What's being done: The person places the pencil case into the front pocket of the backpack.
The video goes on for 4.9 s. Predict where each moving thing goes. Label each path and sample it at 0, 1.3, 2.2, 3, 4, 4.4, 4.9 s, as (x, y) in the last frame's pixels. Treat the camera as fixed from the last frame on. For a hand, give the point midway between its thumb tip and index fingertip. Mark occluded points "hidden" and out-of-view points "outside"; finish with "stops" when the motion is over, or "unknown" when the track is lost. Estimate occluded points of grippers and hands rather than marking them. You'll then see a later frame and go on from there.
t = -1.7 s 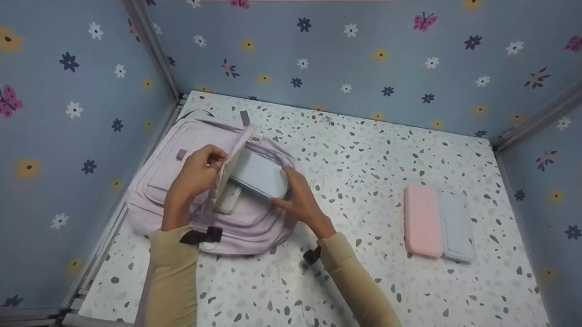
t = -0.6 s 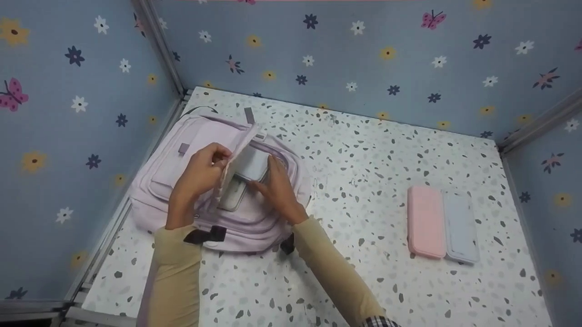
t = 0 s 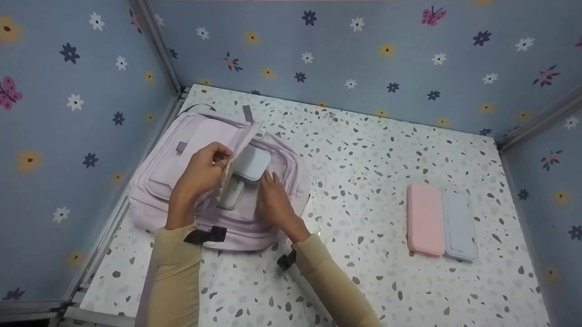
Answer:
right hand: (255, 179) (281, 169) (319, 181) (346, 192) (388, 205) (405, 214) (422, 222)

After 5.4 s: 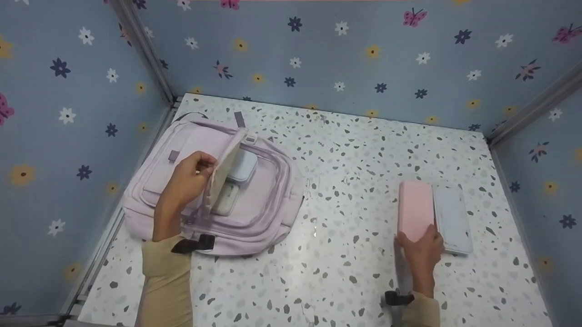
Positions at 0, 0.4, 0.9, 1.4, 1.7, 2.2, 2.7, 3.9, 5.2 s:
pink pencil case: (416, 213) (416, 213) (415, 212) (414, 206) (412, 202) (406, 195) (387, 189) (339, 186) (287, 199)
right hand: (411, 224) (409, 226) (410, 224) (410, 219) (410, 216) (405, 212) (388, 206) (348, 202) (302, 211)

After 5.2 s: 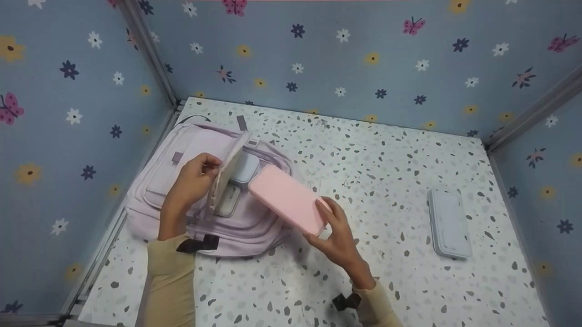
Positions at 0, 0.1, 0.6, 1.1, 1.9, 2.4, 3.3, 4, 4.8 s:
pink pencil case: (289, 200) (286, 201) (269, 209) (258, 213) (249, 207) (245, 204) (241, 199) stops
right hand: (303, 213) (300, 214) (286, 219) (275, 221) (262, 213) (253, 207) (242, 199) (244, 201) unknown

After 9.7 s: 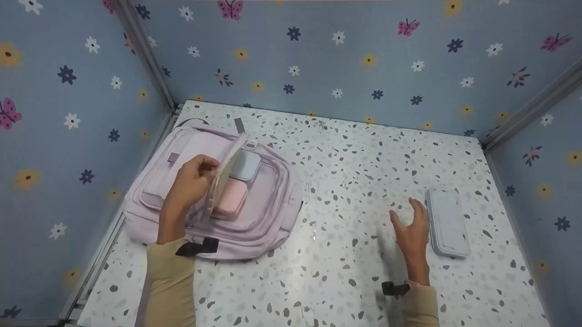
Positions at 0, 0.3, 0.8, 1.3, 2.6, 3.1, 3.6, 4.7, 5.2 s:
pale grey-blue pencil case: (447, 223) (447, 223) (447, 223) (447, 222) (437, 207) (423, 192) (399, 181) (324, 177) (283, 181)
right hand: (394, 201) (410, 207) (428, 214) (445, 227) (438, 219) (426, 205) (404, 195) (338, 183) (301, 185)

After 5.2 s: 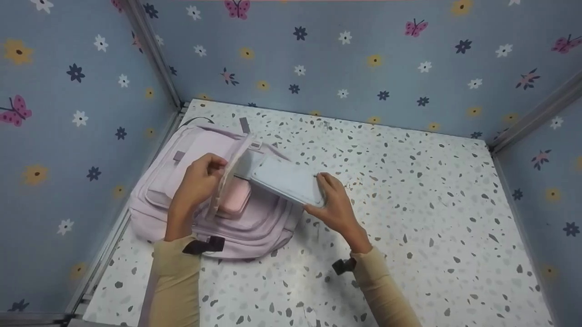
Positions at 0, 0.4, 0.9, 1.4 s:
pale grey-blue pencil case: (287, 181) (269, 180) (260, 179) (253, 181)
left hand: (217, 163) (220, 163) (227, 165) (232, 167)
right hand: (305, 185) (286, 184) (269, 179) (254, 176)

